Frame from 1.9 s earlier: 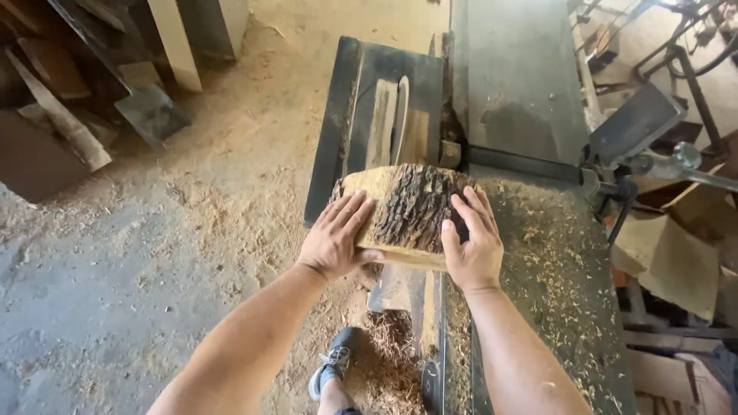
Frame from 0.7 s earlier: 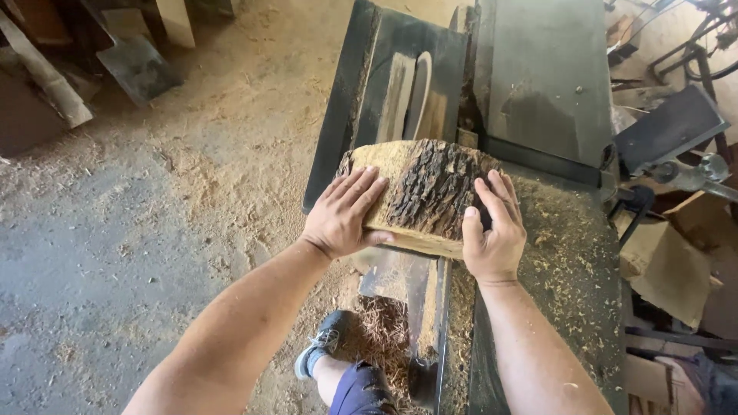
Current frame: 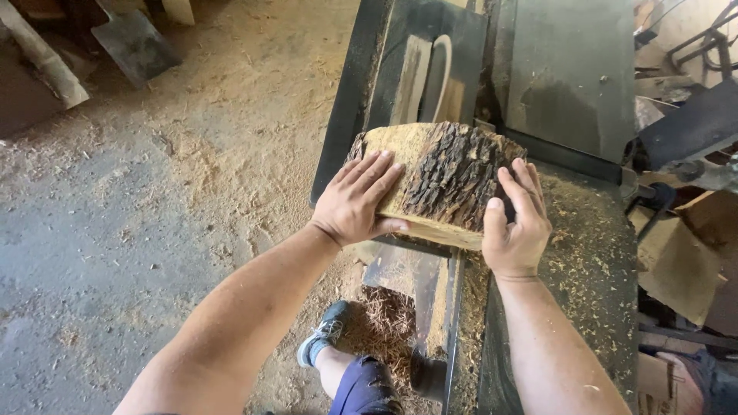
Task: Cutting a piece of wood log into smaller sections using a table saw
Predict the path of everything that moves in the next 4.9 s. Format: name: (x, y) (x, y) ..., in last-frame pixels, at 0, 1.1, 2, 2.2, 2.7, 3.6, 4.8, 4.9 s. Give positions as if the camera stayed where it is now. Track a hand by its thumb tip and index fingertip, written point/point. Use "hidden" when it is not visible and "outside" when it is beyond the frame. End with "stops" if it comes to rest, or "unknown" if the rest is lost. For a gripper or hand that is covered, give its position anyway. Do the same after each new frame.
bark-covered log block: (435, 182) (431, 167) (433, 155) (432, 154) (434, 147) (434, 133) (432, 120) (433, 120)
left hand: (411, 232)/(402, 166) (412, 215)/(401, 150) (406, 203)/(403, 141) (406, 200)/(403, 139) (407, 194)/(404, 134) (400, 172)/(401, 120) (393, 134)/(399, 109) (393, 132)/(398, 108)
right hand: (497, 199)/(500, 170) (500, 187)/(498, 155) (498, 173)/(500, 147) (497, 167)/(499, 144) (499, 164)/(501, 139) (501, 149)/(502, 127) (502, 130)/(503, 111) (502, 129)/(503, 110)

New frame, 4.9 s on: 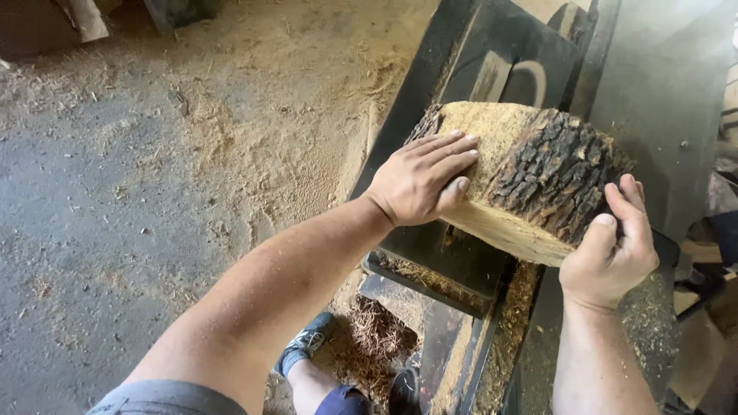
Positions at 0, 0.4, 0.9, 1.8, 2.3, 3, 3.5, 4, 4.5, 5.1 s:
bark-covered log block: (518, 179) (508, 174) (516, 167) (529, 140) (539, 123) (550, 92) (559, 76) (564, 75) (531, 172) (506, 282)
left hand: (465, 182)/(477, 152) (467, 178)/(477, 147) (469, 169)/(480, 140) (484, 138)/(492, 108) (493, 113)/(499, 88) (510, 81)/(514, 53) (519, 65)/(522, 36) (519, 67)/(524, 31) (481, 177)/(490, 126) (439, 301)/(424, 235)
right hand: (611, 215)/(612, 188) (608, 211)/(611, 182) (610, 203)/(617, 173) (620, 168)/(626, 135) (623, 149)/(636, 112) (636, 113)/(650, 77) (643, 91)/(660, 57) (645, 82)/(668, 53) (629, 189)/(652, 161) (592, 347)/(614, 300)

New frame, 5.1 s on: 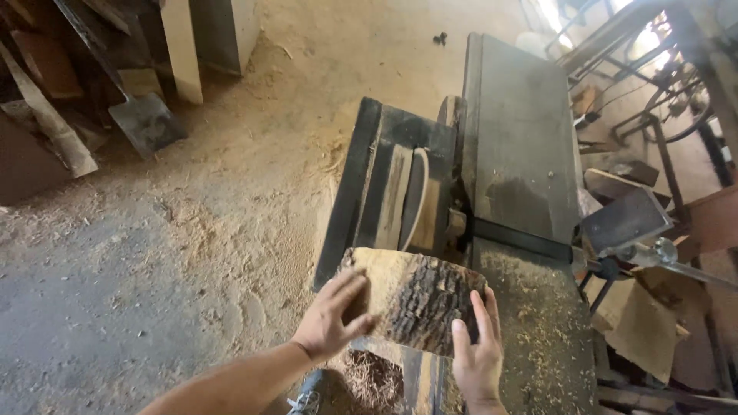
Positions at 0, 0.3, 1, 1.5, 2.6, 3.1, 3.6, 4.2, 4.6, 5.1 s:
bark-covered log block: (412, 297) (416, 304) (437, 322) (610, 367) outside outside (459, 394) (407, 304) (408, 290) (414, 286)
left hand: (374, 317)/(362, 280) (348, 314)/(326, 310) (381, 325)/(362, 308) outside/(627, 373) (638, 390)/(613, 379) (513, 382)/(488, 366) (402, 330)/(383, 317) (348, 245)/(335, 253) (352, 227)/(339, 237) (357, 224)/(341, 232)
right hand: (461, 323)/(475, 294) (461, 330)/(483, 298) (515, 372)/(526, 343) outside outside unknown

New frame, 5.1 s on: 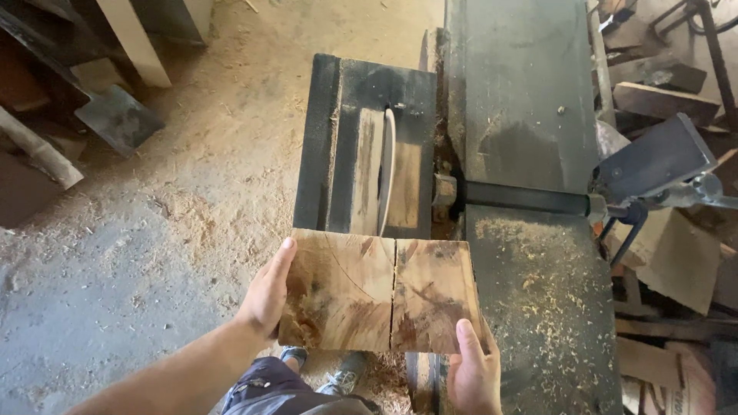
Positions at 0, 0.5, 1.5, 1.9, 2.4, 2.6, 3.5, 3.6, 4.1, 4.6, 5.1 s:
bark-covered log block: (379, 294) (374, 319) (376, 340) (370, 320) (373, 314) (373, 311) (375, 304) stops
left hand: (289, 242)/(288, 242) (288, 318)/(304, 294) (336, 364)/(355, 330) (334, 361)/(351, 323) (334, 359)/(353, 318) (334, 359)/(352, 315) (336, 346)/(352, 304) (337, 348)/(354, 304) (336, 342)/(355, 296) stops
right hand: (457, 332)/(457, 308) (460, 340)/(449, 322) (455, 384)/(458, 348) (455, 361)/(458, 331) (456, 349)/(459, 324) (457, 344)/(459, 321) (454, 330)/(458, 307) (455, 329)/(459, 306) (456, 327)/(460, 303) (452, 344)/(483, 307) (411, 354)/(445, 294)

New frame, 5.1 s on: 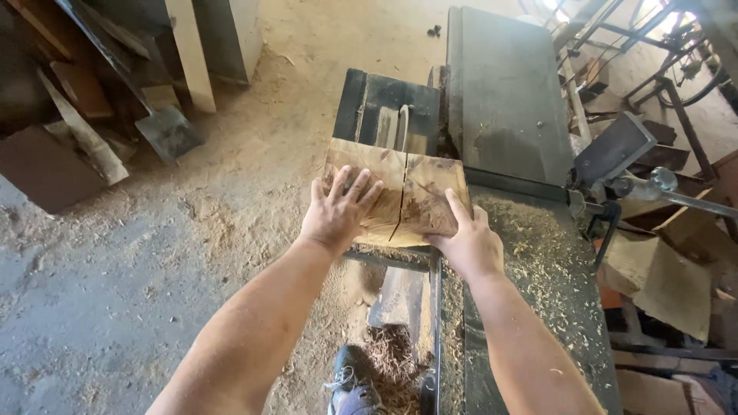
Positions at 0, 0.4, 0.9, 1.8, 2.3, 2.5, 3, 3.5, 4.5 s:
bark-covered log block: (395, 193) (394, 190) (395, 188) (396, 173) (396, 166) (396, 165) (397, 159) (397, 156) (398, 152)
left hand: (358, 233)/(378, 184) (358, 232)/(380, 183) (360, 226)/(382, 181) (363, 214)/(383, 169) (364, 204)/(384, 162) (364, 201)/(384, 159) (365, 201)/(383, 157) (365, 196)/(383, 154) (366, 193)/(384, 150)
right hand: (421, 240)/(449, 189) (422, 241)/(447, 191) (422, 235)/(447, 188) (421, 224)/(449, 177) (424, 216)/(448, 169) (424, 211)/(448, 166) (424, 209)/(448, 162) (422, 208)/(447, 160) (421, 201)/(448, 156)

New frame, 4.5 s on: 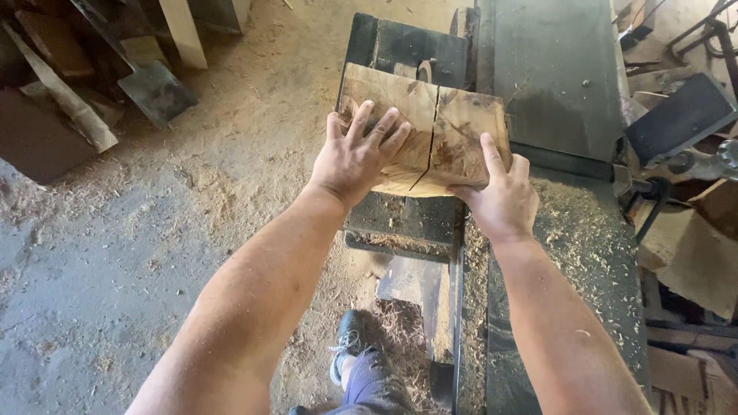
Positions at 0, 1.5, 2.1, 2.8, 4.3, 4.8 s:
bark-covered log block: (422, 130) (424, 118) (421, 109) (388, 99) (357, 68) (338, 44)
smaller wood offcut: hidden hidden hidden (465, 130) (555, 354) (555, 354)
left hand: (381, 181)/(406, 129) (383, 170)/(407, 117) (381, 159)/(407, 108) (382, 146)/(407, 90) (332, 118)/(330, 67) (294, 88)/(296, 36)
right hand: (449, 191)/(486, 136) (452, 180)/(486, 124) (456, 169)/(487, 113) (493, 132)/(491, 138) (400, 219)/(426, 190) (307, 60)/(322, 35)

